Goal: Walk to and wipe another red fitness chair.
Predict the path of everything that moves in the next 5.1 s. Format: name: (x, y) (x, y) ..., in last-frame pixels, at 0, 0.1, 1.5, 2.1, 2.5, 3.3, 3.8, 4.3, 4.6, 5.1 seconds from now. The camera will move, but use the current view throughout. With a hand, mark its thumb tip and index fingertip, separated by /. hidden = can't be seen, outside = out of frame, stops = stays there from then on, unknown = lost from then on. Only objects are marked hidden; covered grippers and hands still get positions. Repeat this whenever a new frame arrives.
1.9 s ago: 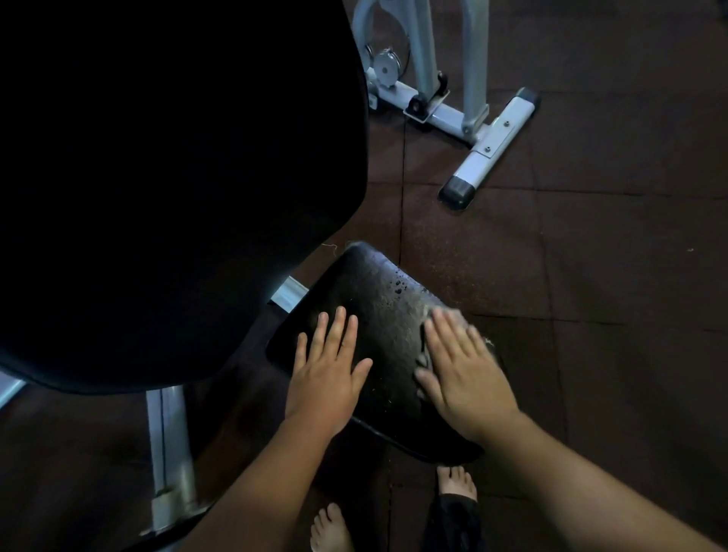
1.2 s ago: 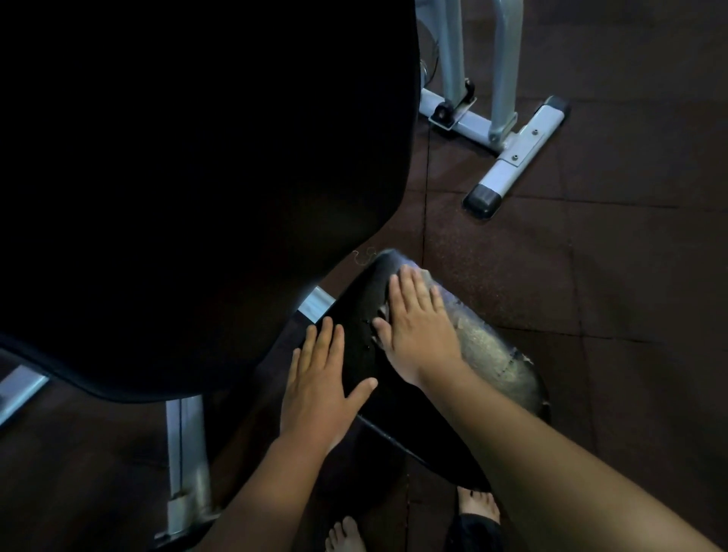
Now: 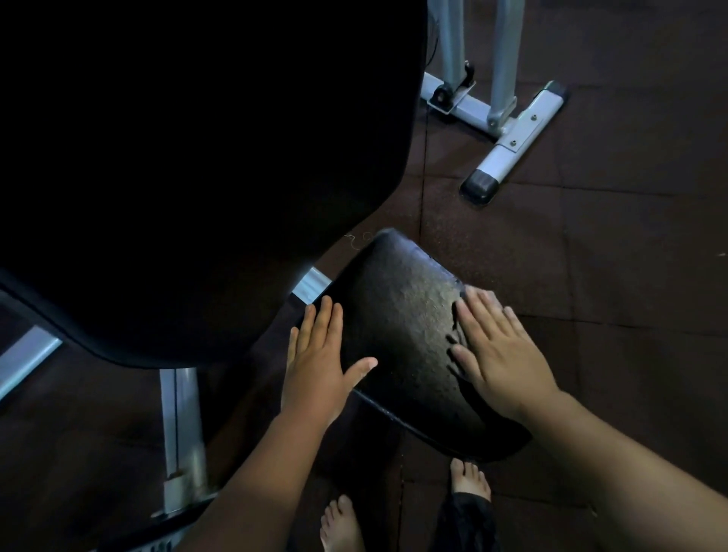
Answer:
gray cleaning cloth: (480, 332) (467, 327) (402, 318) (356, 304) (359, 335) (346, 345) (386, 302) (462, 395) (449, 372) (367, 355)
left hand: (372, 354)/(331, 300) (372, 355)/(332, 301) (323, 330)/(304, 302) (300, 321)/(291, 304) (287, 319)/(287, 303) (305, 320)/(295, 306) (315, 321)/(298, 305) (322, 323)/(301, 305) (317, 315)/(301, 303) (310, 314)/(300, 302)
right hand: (457, 343)/(465, 301) (427, 332)/(447, 293) (377, 324)/(388, 280) (329, 318)/(336, 275) (344, 349)/(336, 306) (342, 372)/(342, 322) (367, 314)/(379, 270) (453, 413)/(467, 362) (418, 387)/(443, 342) (348, 374)/(363, 326)

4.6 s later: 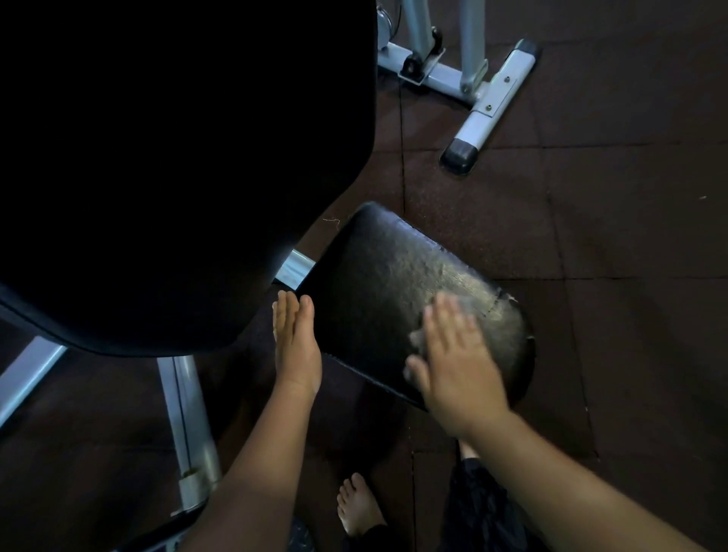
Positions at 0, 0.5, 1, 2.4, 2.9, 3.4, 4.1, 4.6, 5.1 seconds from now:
gray cleaning cloth: (441, 337) (359, 329) (319, 307) (354, 377) (364, 430) (392, 351) outside hidden hidden
left hand: (304, 294)/(288, 286) (296, 293)/(287, 285) (285, 289)/(287, 285) (345, 337)/(357, 327) (367, 423)/(392, 345) (338, 365)/(376, 369) unknown
right hand: (412, 355)/(433, 308) (342, 350)/(353, 302) (301, 331)/(301, 280) (343, 330)/(351, 294) (409, 393)/(356, 259) (462, 310)/(437, 292) unknown

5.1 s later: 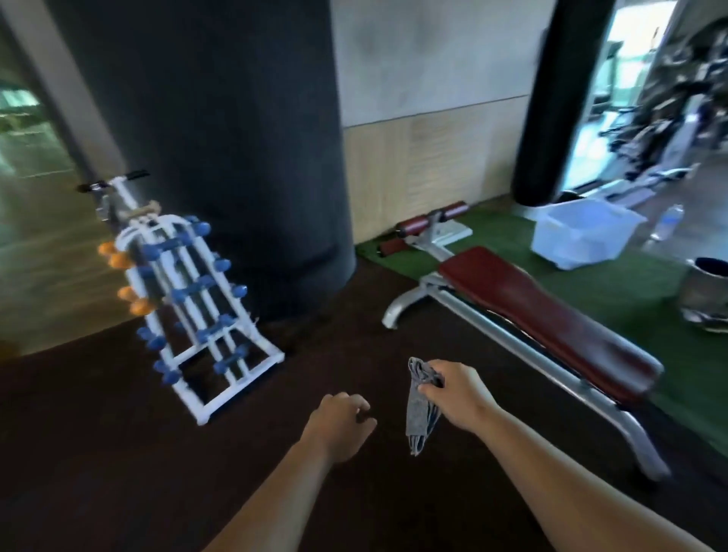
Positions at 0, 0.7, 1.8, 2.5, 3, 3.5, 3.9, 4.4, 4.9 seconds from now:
gray cleaning cloth: (421, 404) (626, 325) (641, 306) (612, 353) (608, 350) (620, 355) (634, 353) (631, 364) (615, 348)
left hand: (383, 416)/(377, 407) (630, 350)/(608, 318) (633, 302)/(627, 302) (596, 345)/(601, 348) (589, 325)/(596, 325) (585, 326)/(594, 324) (585, 325)/(592, 320) stops
right hand: (432, 385)/(429, 384) (631, 320)/(638, 326) (652, 312)/(656, 312) (620, 369)/(619, 368) (617, 345)/(637, 363) (613, 351)/(638, 348) (615, 338)/(640, 348) (621, 351)/(639, 351) (608, 336)/(630, 340)

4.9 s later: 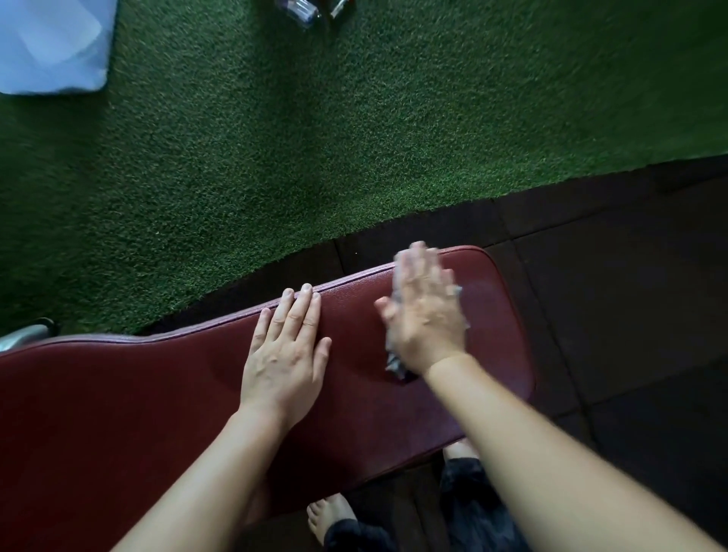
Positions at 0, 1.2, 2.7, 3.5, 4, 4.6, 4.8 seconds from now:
gray cleaning cloth: (419, 315) (435, 406) (377, 370) (243, 428) (303, 459) (327, 430) (204, 449)
left hand: (321, 338)/(308, 295) (322, 344)/(310, 296) (242, 354)/(244, 307) (182, 384)/(190, 334) (178, 395)/(184, 345) (166, 395)/(179, 348) (156, 399)/(172, 349)
right hand: (383, 301)/(406, 255) (413, 393)/(441, 352) (356, 347)/(383, 305) (231, 415)/(250, 359) (286, 444)/(320, 398) (317, 413)/(362, 377) (171, 436)/(206, 381)

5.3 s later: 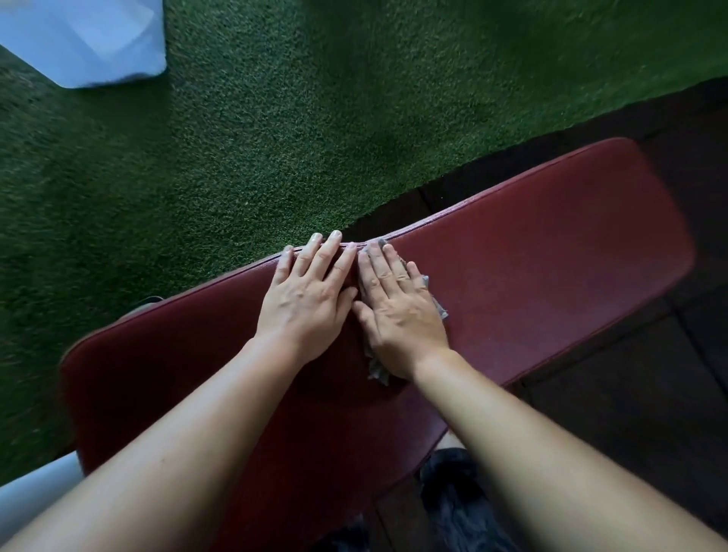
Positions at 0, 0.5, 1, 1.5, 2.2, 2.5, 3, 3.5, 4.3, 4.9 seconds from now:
gray cleaning cloth: (395, 310) (360, 334) (360, 389) (381, 442) (399, 349) (327, 417) (310, 365) (286, 390) (233, 385) (237, 511)
left hand: (346, 287)/(340, 246) (298, 305)/(292, 257) (288, 335)/(284, 286) (290, 354)/(282, 304) (264, 389)/(262, 336) (236, 392)/(233, 339) (222, 386)/(216, 336) (194, 393)/(176, 339) (126, 414)/(94, 370) (135, 485)/(84, 449)
right hand: (372, 298)/(380, 252) (329, 331)/(328, 279) (344, 380)/(342, 325) (354, 440)/(352, 384) (361, 336)/(388, 289) (292, 421)/(282, 363) (283, 354)/(284, 298) (250, 401)/(232, 346) (190, 391)/(196, 328) outside/(186, 493)

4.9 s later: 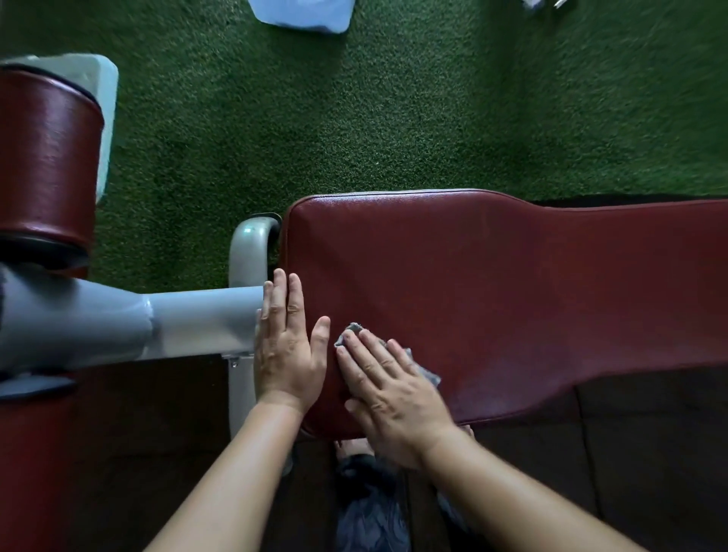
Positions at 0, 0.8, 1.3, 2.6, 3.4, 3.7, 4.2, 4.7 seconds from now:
gray cleaning cloth: (384, 376) (406, 353) (359, 353) (449, 237) (448, 315) (450, 331) (463, 340) (504, 281)
left hand: (321, 320)/(289, 278) (294, 337)/(283, 304) (269, 305)/(281, 281) (336, 233)/(317, 202) (340, 245)/(316, 209) (384, 304)/(370, 277) (450, 312)/(431, 291) (482, 248)/(482, 283)
right hand: (355, 400)/(349, 345) (370, 343)/(390, 295) (317, 352)/(327, 300) (427, 215)/(454, 185) (428, 302)/(438, 260) (446, 301)/(429, 251) (454, 310)/(460, 296) (534, 246)/(496, 214)

